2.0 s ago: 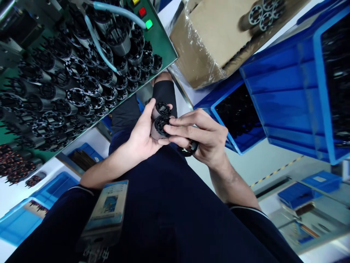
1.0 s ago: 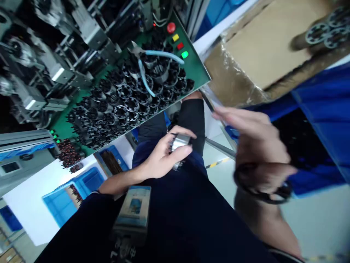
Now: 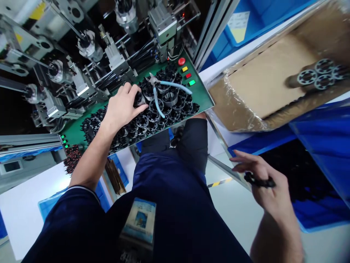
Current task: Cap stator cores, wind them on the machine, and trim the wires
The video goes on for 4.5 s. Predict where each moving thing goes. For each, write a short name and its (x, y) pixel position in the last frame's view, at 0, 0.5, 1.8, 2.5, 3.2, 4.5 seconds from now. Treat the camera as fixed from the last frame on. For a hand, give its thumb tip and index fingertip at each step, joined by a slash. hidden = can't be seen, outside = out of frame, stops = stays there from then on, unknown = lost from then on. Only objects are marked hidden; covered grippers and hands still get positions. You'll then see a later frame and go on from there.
pair of steel stator cores: (330, 78) (330, 78) (344, 65) (213, 173) (233, 181) (227, 166)
black pronged end caps: hidden hidden outside outside (275, 204) (232, 169)
left hand: (149, 105)/(139, 93) (253, 117)/(246, 79) outside/(349, 61) (228, 158)/(221, 160) (238, 168)/(259, 161) (225, 133)/(237, 147)
right hand: (255, 165)/(235, 156) (287, 168)/(287, 155) outside outside (260, 191)/(263, 184) (222, 193)/(233, 177)

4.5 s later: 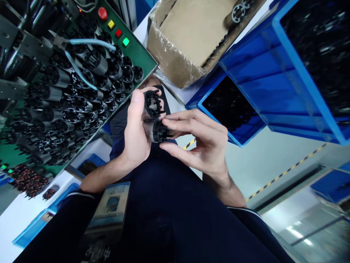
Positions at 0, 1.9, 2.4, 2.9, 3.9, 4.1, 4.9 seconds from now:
pair of steel stator cores: (153, 118) (148, 137) (136, 142) (131, 140) (148, 130) (148, 130) (142, 136)
black ring end caps: hidden hidden hidden hidden (210, 120) (170, 128) (165, 135)
left hand: (135, 82)/(158, 95) (154, 128)/(154, 124) (142, 134)/(146, 127) (140, 133)/(143, 126) (136, 115)/(156, 110) (134, 116)/(158, 111) (135, 125)/(163, 121)

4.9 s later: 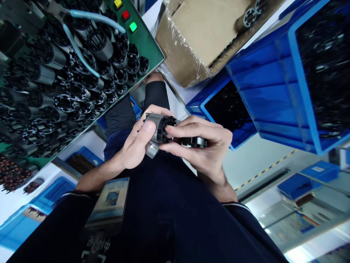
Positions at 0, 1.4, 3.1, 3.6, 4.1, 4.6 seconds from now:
pair of steel stator cores: (153, 134) (137, 119) (76, 111) (68, 79) (65, 76) hidden
black ring end caps: (178, 135) (149, 121) hidden hidden hidden hidden
left hand: (146, 121)/(173, 120) (148, 86)/(163, 79) (104, 112)/(80, 99) (90, 84)/(64, 70) (95, 92)/(48, 55) (103, 124)/(50, 81)
right hand: (155, 151)/(164, 133) (154, 147)/(157, 123) (175, 121)/(168, 109) (148, 143)/(140, 139) (158, 137)/(147, 132) (343, 1)/outside

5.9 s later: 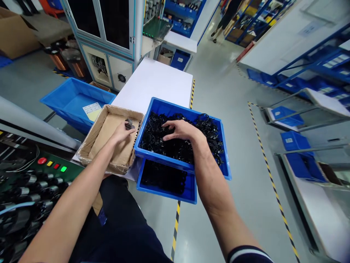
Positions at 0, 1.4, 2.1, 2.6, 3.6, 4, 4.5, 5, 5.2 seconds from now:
pair of steel stator cores: (129, 125) outside outside outside outside (91, 262) (90, 262) outside outside
black pronged end caps: hidden outside outside outside (89, 244) (87, 241) (80, 253) outside outside
left hand: (137, 129)/(132, 125) outside outside outside (52, 257)/(94, 246) (63, 251)/(92, 234) (60, 254)/(87, 236) outside/(52, 262) outside/(57, 254)
right hand: (163, 138)/(161, 128) outside outside/(60, 262) outside outside outside outside outside outside

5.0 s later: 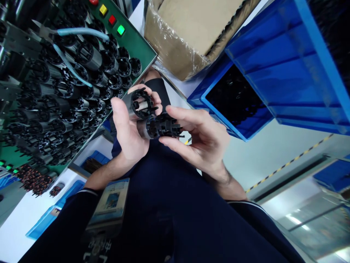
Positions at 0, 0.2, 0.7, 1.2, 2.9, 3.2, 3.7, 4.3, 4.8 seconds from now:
pair of steel stator cores: (142, 115) (142, 114) (144, 114) (141, 111) (144, 127) (144, 129) (146, 130) (147, 132) (149, 131)
black pronged end caps: (168, 126) (162, 126) (162, 128) (185, 115) hidden hidden hidden hidden hidden
left hand: (112, 88)/(146, 94) (101, 85)/(148, 91) (113, 86)/(150, 93) (107, 88)/(141, 92) (134, 114)/(146, 117) (140, 114)/(147, 115) (144, 116)/(149, 120) (145, 118)/(149, 120) (148, 117)/(152, 118)
right hand: (159, 145)/(166, 112) (158, 141)/(161, 110) (158, 142)/(163, 112) (174, 129)/(171, 121) (225, 92)/(224, 89) (201, 97)/(210, 86) (212, 105)/(213, 95) (212, 105)/(217, 105) (217, 105)/(219, 104)

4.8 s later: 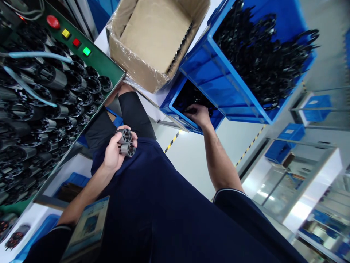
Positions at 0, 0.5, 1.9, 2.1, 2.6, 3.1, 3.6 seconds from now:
pair of steel stator cores: (126, 143) (138, 142) (133, 145) (128, 142) (118, 137) (116, 138) (118, 140)
black ring end caps: (191, 111) (157, 136) (146, 145) (149, 137) (148, 144) (132, 147) (128, 150)
left hand: (123, 130)/(128, 130) (126, 127)/(144, 118) (125, 132)/(143, 128) (128, 131)/(139, 128) (112, 120)/(123, 121) (114, 119)/(122, 120) (104, 113)/(128, 122)
right hand: (185, 112)/(186, 111) (146, 144)/(152, 139) (140, 152)/(138, 147) (141, 162)/(139, 142) (139, 164)/(149, 142) (135, 159)/(132, 138) (135, 159)/(127, 145)

